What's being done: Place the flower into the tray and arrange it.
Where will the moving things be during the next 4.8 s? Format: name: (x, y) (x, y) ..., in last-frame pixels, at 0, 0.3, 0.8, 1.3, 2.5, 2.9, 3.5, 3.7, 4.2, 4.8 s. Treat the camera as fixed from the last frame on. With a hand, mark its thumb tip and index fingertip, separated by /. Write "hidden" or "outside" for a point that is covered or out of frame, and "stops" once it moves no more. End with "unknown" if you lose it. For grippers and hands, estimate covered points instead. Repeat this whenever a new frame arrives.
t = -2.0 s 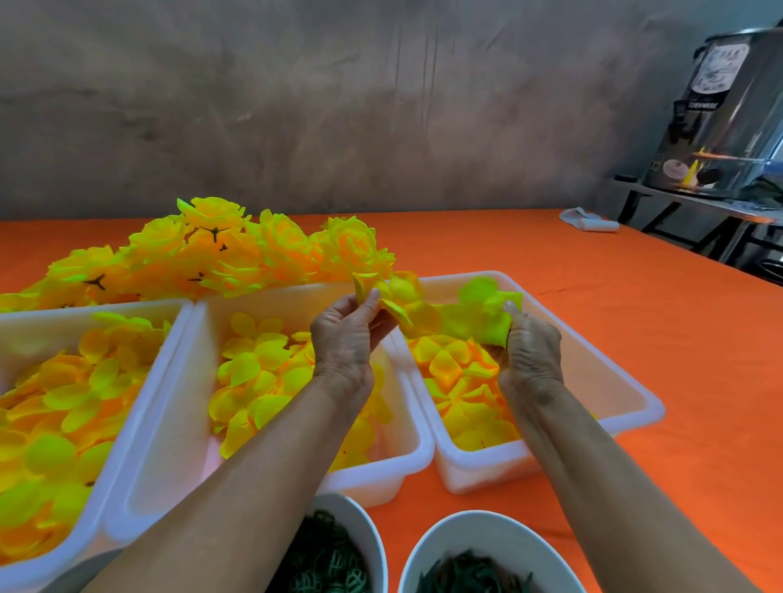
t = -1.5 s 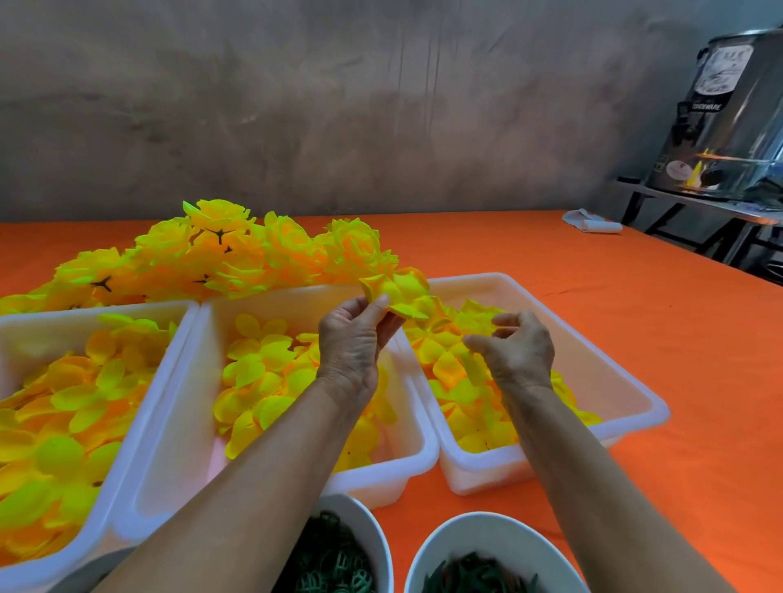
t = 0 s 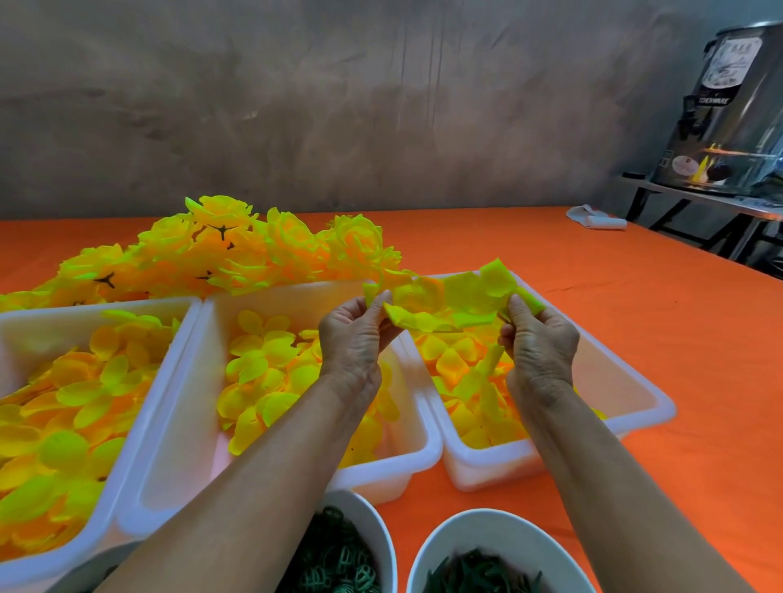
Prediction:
bunch of yellow fabric petals: (447, 300) (448, 313) (396, 302) (443, 304) (462, 317) (481, 318) hidden hidden hidden hidden
left hand: (391, 290)/(392, 299) (384, 288)/(385, 300) (398, 291)/(381, 312) (412, 295)/(428, 300) (416, 311)/(410, 307) (430, 314)/(429, 307) (452, 352)/(436, 319) (334, 350)/(330, 339) outside outside/(120, 589)
right hand: (512, 294)/(512, 307) (513, 297)/(516, 312) (391, 363)/(403, 303) (470, 297)/(461, 305) (509, 302)/(502, 311) (534, 295)/(541, 297) (478, 309)/(480, 296) (380, 360)/(382, 362) (119, 566)/(117, 582) outside

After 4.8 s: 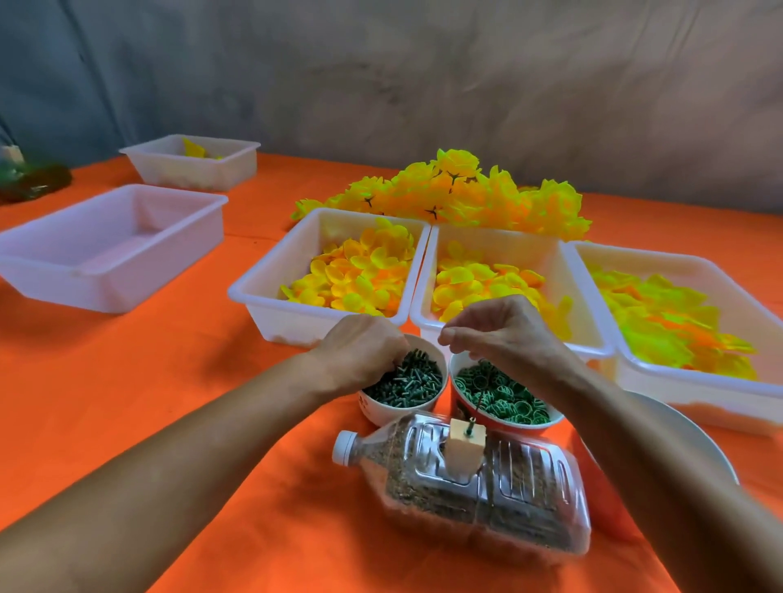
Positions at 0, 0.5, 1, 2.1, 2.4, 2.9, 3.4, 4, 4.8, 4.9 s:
small green plastic stem piece: hidden (422, 321) (461, 315) (499, 347) (494, 354) (478, 398) (474, 413) (475, 411) (476, 417) (476, 417)
small yellow four-lobed petal layer: hidden hidden hidden hidden hidden hidden hidden hidden (445, 260) (464, 265)
left hand: (392, 354)/(400, 355) (416, 329)/(418, 333) (454, 315)/(445, 326) (506, 376)/(503, 378) (511, 375)/(502, 378) (467, 392)/(478, 393) (381, 291)/(389, 293) (379, 289)/(353, 276) (464, 242)/(426, 217) (490, 247)/(447, 223)
right hand: (437, 333)/(440, 340) (438, 320)/(432, 300) (462, 312)/(454, 310) (500, 368)/(490, 358) (501, 371)/(487, 362) (475, 404)/(472, 397) (465, 416)/(465, 429) (471, 424)/(474, 431) (495, 401)/(481, 382) (551, 338)/(515, 346)

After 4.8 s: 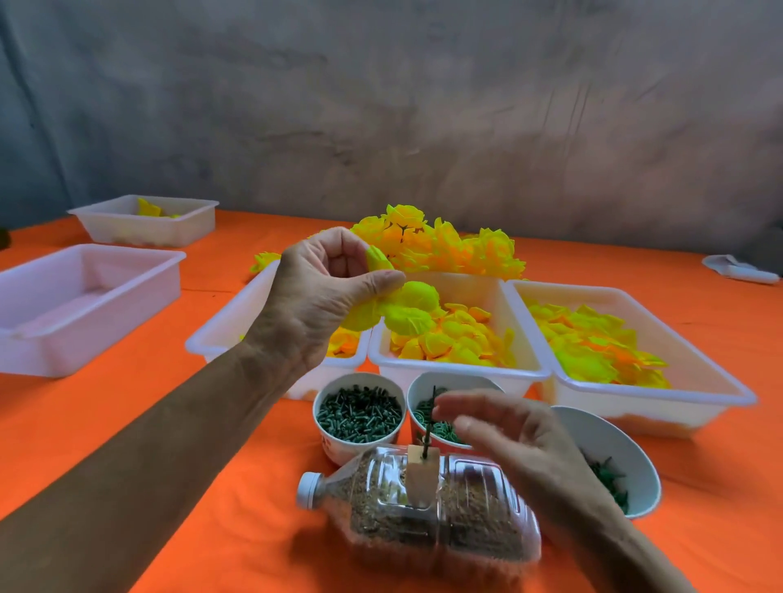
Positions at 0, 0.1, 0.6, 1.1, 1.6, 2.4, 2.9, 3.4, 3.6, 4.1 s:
small yellow four-lobed petal layer: (389, 298) (404, 301) (456, 352) (439, 378) (437, 388) (434, 397) (430, 429) (428, 438) (427, 442) (432, 459)
left hand: (403, 282)/(372, 263) (423, 285)/(388, 267) (467, 337)/(443, 324) (434, 368)/(435, 374) (432, 379)/(431, 390) (433, 402)/(446, 402) (427, 424)/(427, 426) (422, 439)/(422, 440) (425, 440)/(424, 440) (440, 441)/(432, 427)
right hand: (443, 420)/(428, 403) (479, 356)/(452, 367) (447, 349)/(446, 358) (438, 379)/(434, 376) (428, 386)/(435, 386) (425, 397)/(428, 390) (425, 431)/(424, 429) (422, 442)/(424, 440) (422, 445)/(428, 439) (464, 399)/(457, 394)

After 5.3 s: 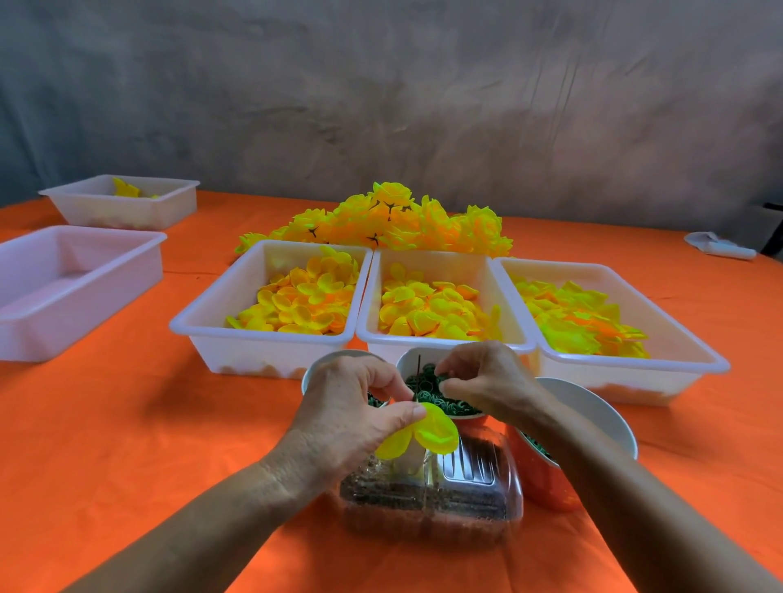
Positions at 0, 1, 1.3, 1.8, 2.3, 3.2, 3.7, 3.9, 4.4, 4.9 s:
green plastic ring spacer: hidden (421, 353) (422, 349) (412, 369) (413, 389) (415, 396) (416, 390) (415, 394) stops
left hand: (428, 408)/(417, 405) (432, 397)/(417, 399) (432, 398)/(419, 402) (433, 392)/(422, 393) (411, 394)/(411, 381) (414, 404)/(406, 410) (416, 395)/(411, 402) (411, 407)/(403, 411) (402, 395)/(410, 388) (418, 408)/(416, 400)
right hand: (442, 386)/(432, 379) (435, 374)/(423, 341) (432, 373)/(425, 344) (411, 393)/(410, 364) (398, 411)/(409, 379) (412, 402)/(409, 399) (412, 401)/(414, 399) (413, 402)/(417, 403) (391, 404)/(406, 391) (398, 409)/(407, 403)

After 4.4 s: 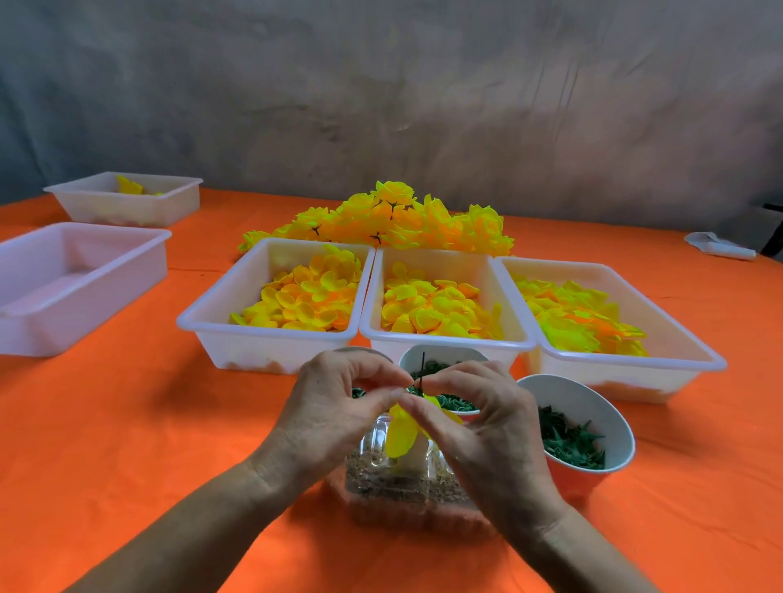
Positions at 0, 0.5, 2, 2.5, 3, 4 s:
larger yellow four-lobed petal layer: hidden hidden (453, 287) (422, 284) (395, 281) (429, 345)
left hand: (406, 390)/(414, 383) (422, 402)/(420, 395) (429, 403)/(418, 404) (405, 274)/(386, 260) (391, 266)/(388, 261) (417, 325)/(397, 324)
right hand: (396, 399)/(410, 386) (402, 403)/(410, 398) (461, 288)/(465, 274) (436, 276)/(420, 258) (420, 263)/(398, 276) (436, 350)/(431, 331)

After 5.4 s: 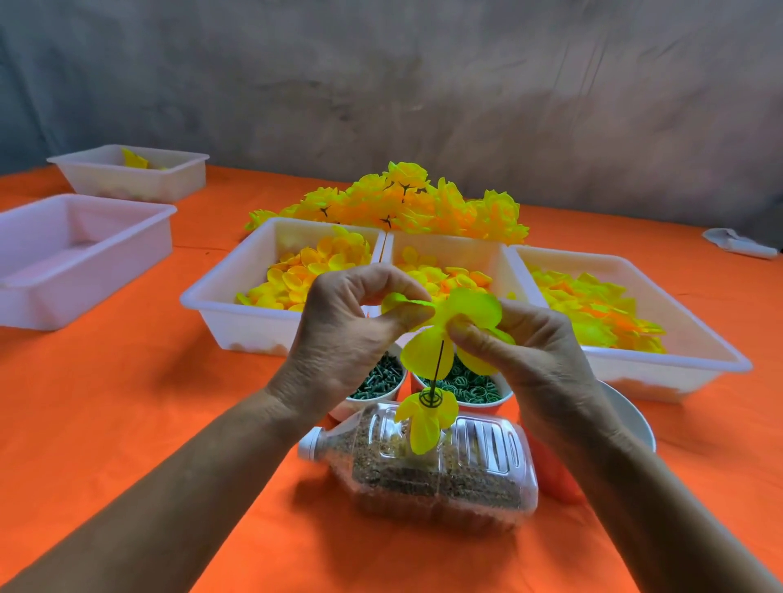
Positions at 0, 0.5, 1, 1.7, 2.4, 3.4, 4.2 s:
larger yellow four-lobed petal layer: hidden hidden (442, 361) (443, 365) (440, 363) (443, 359) (432, 412)

